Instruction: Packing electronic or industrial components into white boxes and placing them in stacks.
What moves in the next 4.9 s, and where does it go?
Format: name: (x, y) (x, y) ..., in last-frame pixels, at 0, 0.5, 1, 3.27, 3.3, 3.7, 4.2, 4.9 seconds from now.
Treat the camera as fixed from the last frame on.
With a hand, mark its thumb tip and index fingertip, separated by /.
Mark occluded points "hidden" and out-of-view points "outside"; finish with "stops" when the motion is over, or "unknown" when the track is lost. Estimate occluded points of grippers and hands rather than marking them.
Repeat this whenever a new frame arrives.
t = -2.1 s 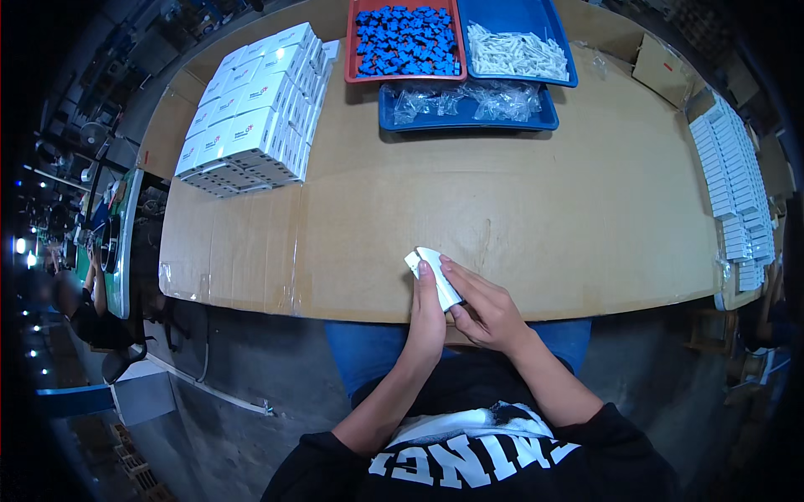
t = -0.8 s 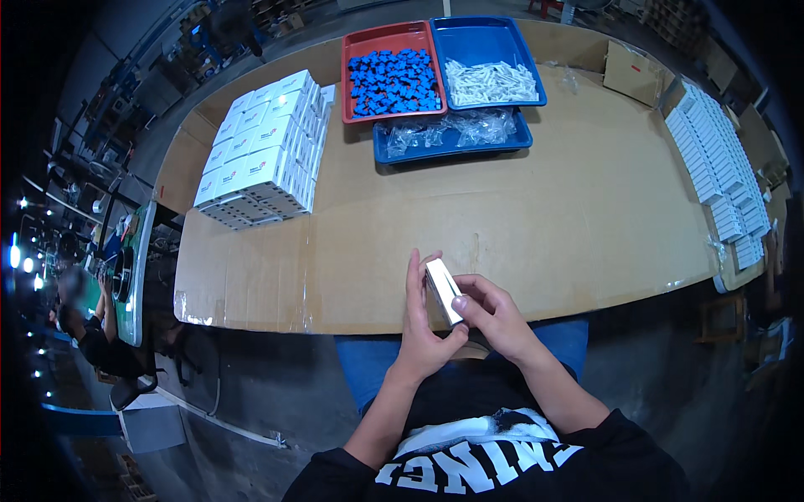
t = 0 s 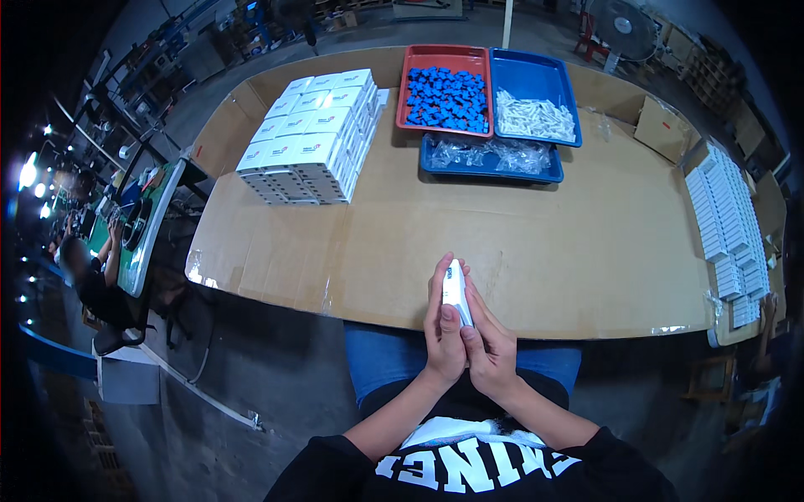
white square plastic case base with moulded interior: (450, 294) (443, 286) (440, 291) (463, 301) (463, 301) (469, 287) (434, 288) (440, 286)
white square plastic case lid: (462, 295) (454, 286) (453, 292) (476, 302) (476, 303) (484, 287) (453, 291) (451, 292)
left hand: (443, 310)/(442, 258) (440, 293)/(442, 259) (432, 298)/(433, 258) (449, 282)/(483, 285) (449, 283)/(482, 286) (461, 296)/(478, 281) (433, 284)/(452, 279) (435, 281)/(452, 286)
right hand: (463, 325)/(466, 288) (461, 313)/(459, 284) (472, 305)/(458, 281) (460, 328)/(471, 279) (460, 329)/(471, 281) (482, 305)/(479, 266) (465, 317)/(461, 283) (460, 315)/(462, 291)

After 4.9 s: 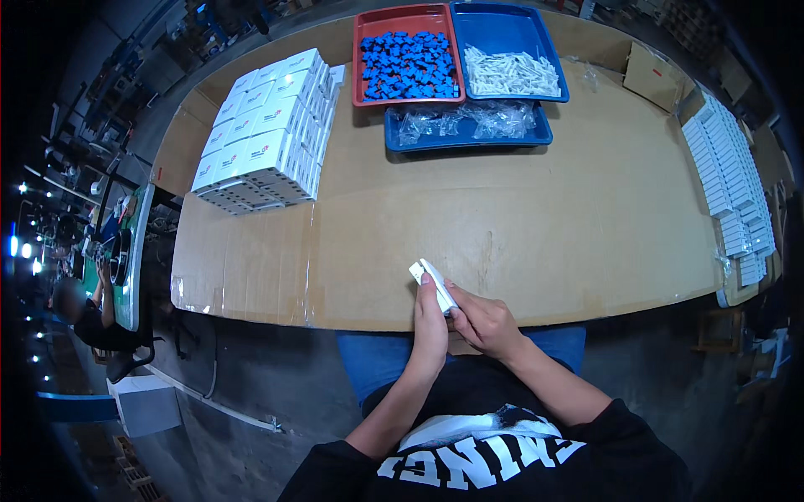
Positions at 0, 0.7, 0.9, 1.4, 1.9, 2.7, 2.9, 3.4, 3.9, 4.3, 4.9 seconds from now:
white square plastic case base with moulded interior: (426, 281) (434, 285) (454, 283) (445, 276) (451, 285) (439, 302) (429, 296) (441, 293) (441, 267) (429, 227) (425, 193)
white square plastic case lid: (440, 286) (441, 281) (454, 279) (447, 280) (450, 288) (450, 292) (441, 288) (471, 289) (502, 262) (494, 252) (489, 213)
left hand: (419, 276)/(440, 275) (427, 281)/(407, 251) (467, 311)/(425, 243) (422, 286)/(423, 245) (429, 306)/(426, 250) (413, 309)/(426, 255) (399, 301)/(417, 251) (409, 280)/(430, 251) (419, 310)/(429, 278) (464, 292)/(452, 253) (466, 269)/(440, 229)
right hand: (452, 311)/(450, 285) (459, 289)/(452, 274) (459, 292)/(451, 278) (443, 312)/(446, 271) (451, 321)/(453, 282) (458, 318)/(457, 284) (448, 318)/(446, 282) (466, 306)/(478, 240) (498, 294)/(506, 260) (495, 276)/(497, 253) (449, 164)/(449, 153)

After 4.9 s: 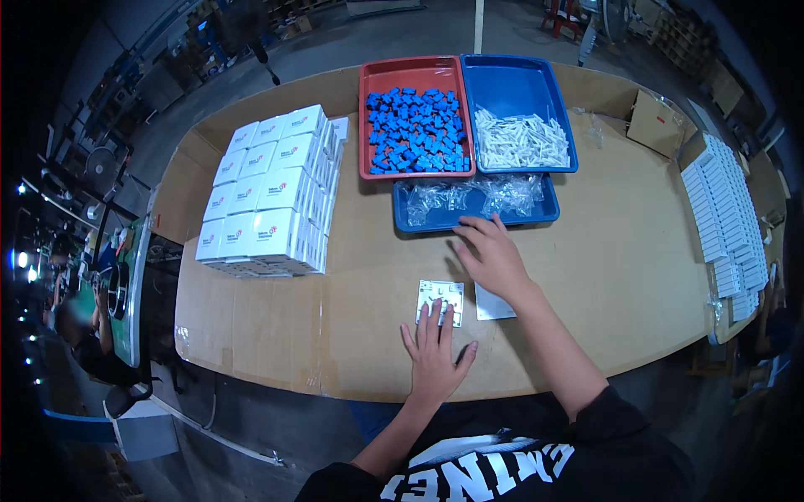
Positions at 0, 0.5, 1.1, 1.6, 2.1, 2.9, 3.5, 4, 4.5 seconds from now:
small clear plastic bag: hidden (445, 210) (455, 285) (448, 290) (455, 286) (473, 303) (471, 309) (474, 318) (468, 336)
left hand: (473, 345)/(449, 308) (472, 347)/(457, 317) (437, 274)/(459, 269) (438, 276)/(447, 261) (461, 294)/(449, 265) (471, 306)/(482, 307) (472, 298)/(491, 306) (472, 309)/(487, 313) (456, 313)/(485, 322)
right hand: (460, 246)/(459, 232) (445, 211)/(445, 206) (491, 293)/(491, 290) (467, 296)/(459, 296) (482, 277)/(473, 269) (474, 283)/(460, 301) (470, 288)/(475, 322) (466, 304)/(480, 329) (519, 159)/(516, 157)

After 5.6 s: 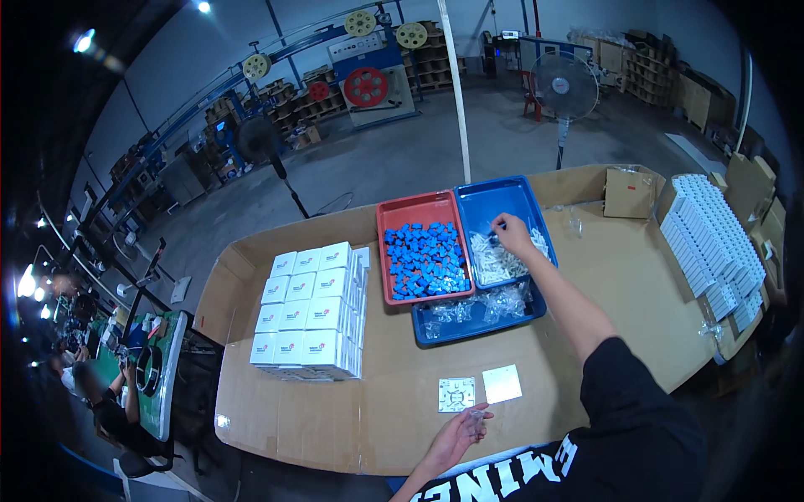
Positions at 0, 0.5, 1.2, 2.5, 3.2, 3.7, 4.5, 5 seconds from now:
small metal screw: (492, 231) (501, 339) (478, 395) hidden hidden hidden hidden hidden
white plastic wall plug: hidden hidden hidden hidden (519, 243) (491, 380) (479, 424) (480, 427)
right hand: (494, 227)/(493, 223) (507, 339)/(505, 336) (485, 394)/(482, 390) (511, 275)/(510, 272) (508, 242)/(513, 238) (493, 383)/(492, 377) (474, 404)/(470, 410) (473, 412)/(477, 424)

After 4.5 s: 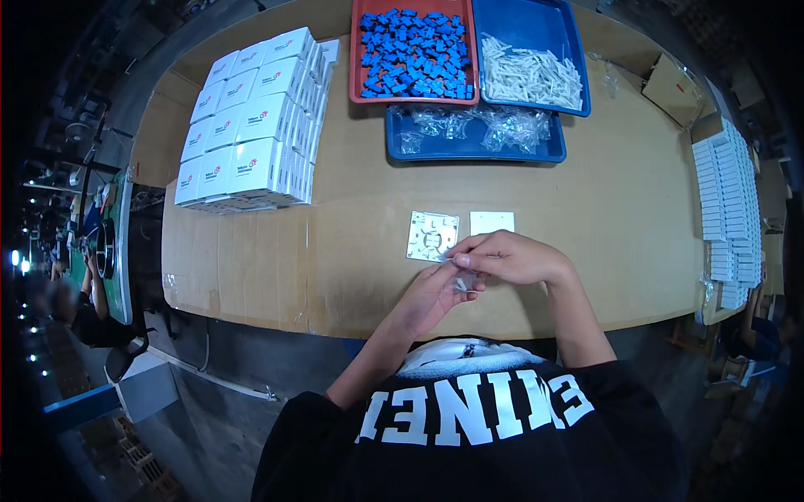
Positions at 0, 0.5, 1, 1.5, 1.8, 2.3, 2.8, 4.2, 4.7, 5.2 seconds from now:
small metal screw: hidden hidden hidden hidden hidden (508, 57) (534, 20) (479, 262) hidden hidden
right hand: (462, 260)/(453, 264) (458, 270)/(458, 284) (521, 145)/(514, 147) (531, 61)/(529, 57) (526, 58)/(522, 58) (522, 61)/(517, 59) (539, 22)/(534, 18) (489, 265)/(483, 263) (472, 262)/(473, 276) (468, 266)/(475, 283)

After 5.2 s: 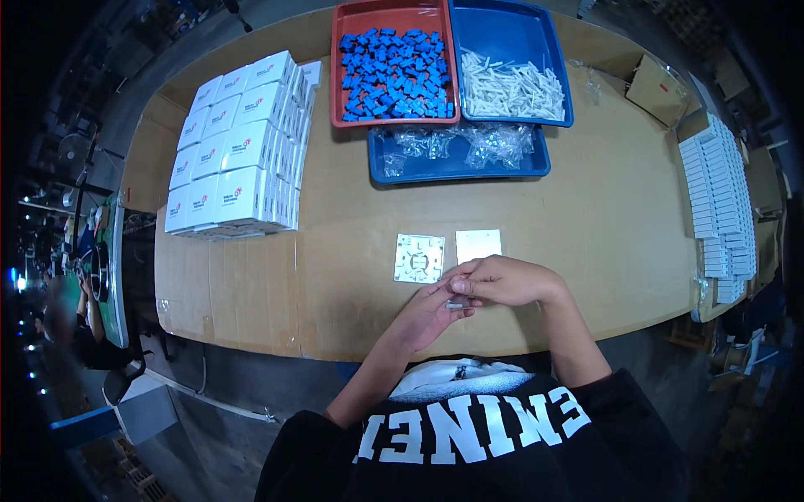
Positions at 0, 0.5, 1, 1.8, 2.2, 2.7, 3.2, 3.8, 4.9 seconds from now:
small clear plastic bag: (457, 299) (453, 296) (455, 293) (446, 278) (450, 282) (455, 291) (457, 283) (454, 287) (450, 297)
white plastic wall plug: (455, 305) (448, 305) (451, 304) (442, 289) (446, 296) (450, 302) (452, 295) (450, 297) (442, 305)
white plastic wall plug: hidden hidden (524, 86) (515, 189) (478, 245) (458, 291) (454, 289) hidden (445, 299)
left hand: (454, 278)/(474, 271) (436, 275)/(468, 280) (440, 274)/(472, 280) (426, 260)/(457, 258) (433, 262)/(464, 263) (443, 271)/(468, 274) (448, 280)/(468, 266) (445, 268)/(467, 263) (443, 280)/(469, 273)
right hand: (456, 286)/(464, 302) (533, 99)/(531, 94) (520, 84)/(524, 84) (523, 188)/(519, 179) (476, 248)/(472, 240) (466, 283)/(457, 280) (457, 272)/(451, 277) (455, 279)/(449, 286) (531, 104)/(534, 101)

